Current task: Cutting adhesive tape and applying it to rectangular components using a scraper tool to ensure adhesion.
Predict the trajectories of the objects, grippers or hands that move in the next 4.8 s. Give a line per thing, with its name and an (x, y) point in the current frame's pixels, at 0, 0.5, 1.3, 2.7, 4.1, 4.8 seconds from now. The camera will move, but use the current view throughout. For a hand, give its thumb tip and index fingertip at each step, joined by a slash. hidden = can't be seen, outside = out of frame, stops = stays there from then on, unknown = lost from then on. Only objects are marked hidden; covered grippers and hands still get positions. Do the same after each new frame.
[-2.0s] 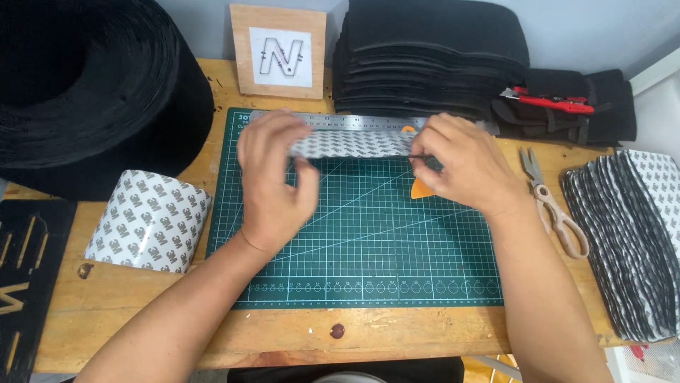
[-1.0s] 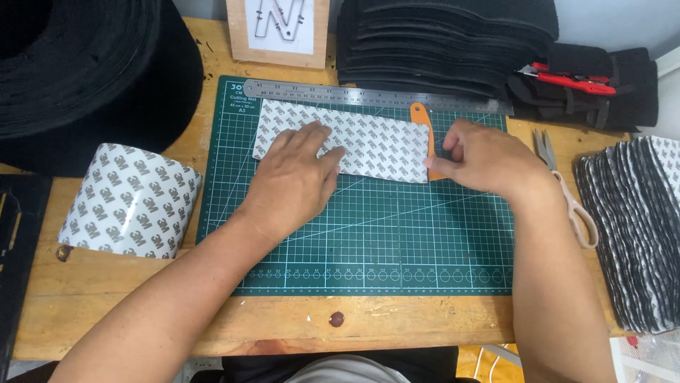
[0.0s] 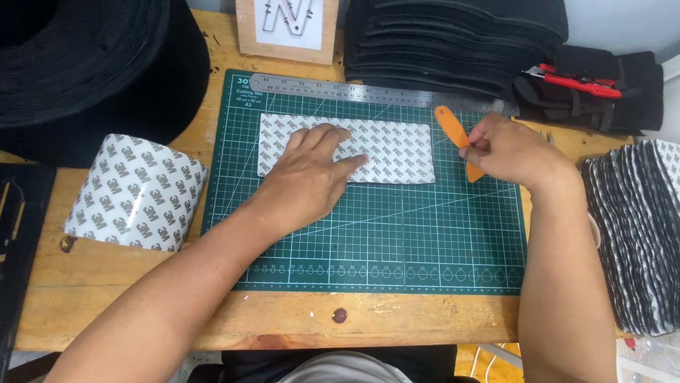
orange plastic scraper: (460, 141) (471, 97) (387, 131) (383, 137) (391, 135) (388, 140)
left hand: (345, 181)/(365, 160) (345, 175)/(360, 146) (340, 170)/(353, 151) stops
right hand: (464, 150)/(469, 147) (470, 122)/(471, 111) (380, 145)/(378, 146) (371, 154)/(377, 164) (384, 160)/(378, 158) (381, 164)/(378, 169)

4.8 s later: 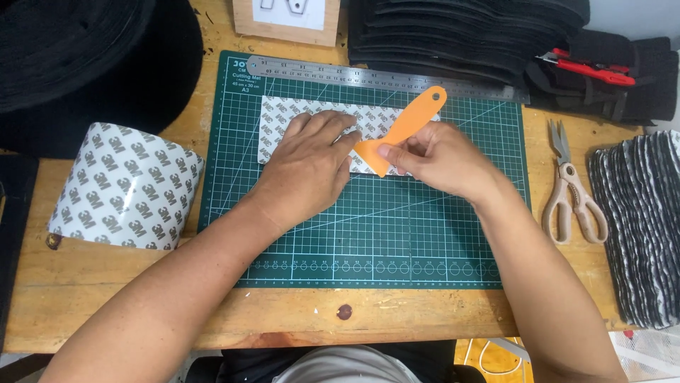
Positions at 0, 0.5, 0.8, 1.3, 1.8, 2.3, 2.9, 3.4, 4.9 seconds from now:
rectangular pad with white 3M tape backing: (350, 136) (349, 136) (348, 137) (349, 136) (349, 137) (348, 135) (347, 134) (348, 137) (369, 137)
orange plastic scraper: (402, 129) (400, 129) (406, 125) (400, 128) (389, 128) (371, 128) (365, 130) stops
left hand: (345, 158)/(358, 137) (344, 159)/(358, 138) (344, 158)/(358, 139) (329, 150)/(356, 131) (338, 121)/(349, 112) (341, 109)/(352, 113) (343, 105)/(352, 116) (347, 111)/(353, 117) (322, 134)/(315, 121)
right hand: (388, 154)/(384, 159) (386, 155)/(382, 164) (390, 148)/(385, 156) (385, 153)/(384, 162) (370, 152)/(370, 166) (351, 156)/(353, 169) (347, 157)/(348, 167) (347, 155)/(347, 164) (342, 158)/(344, 170)

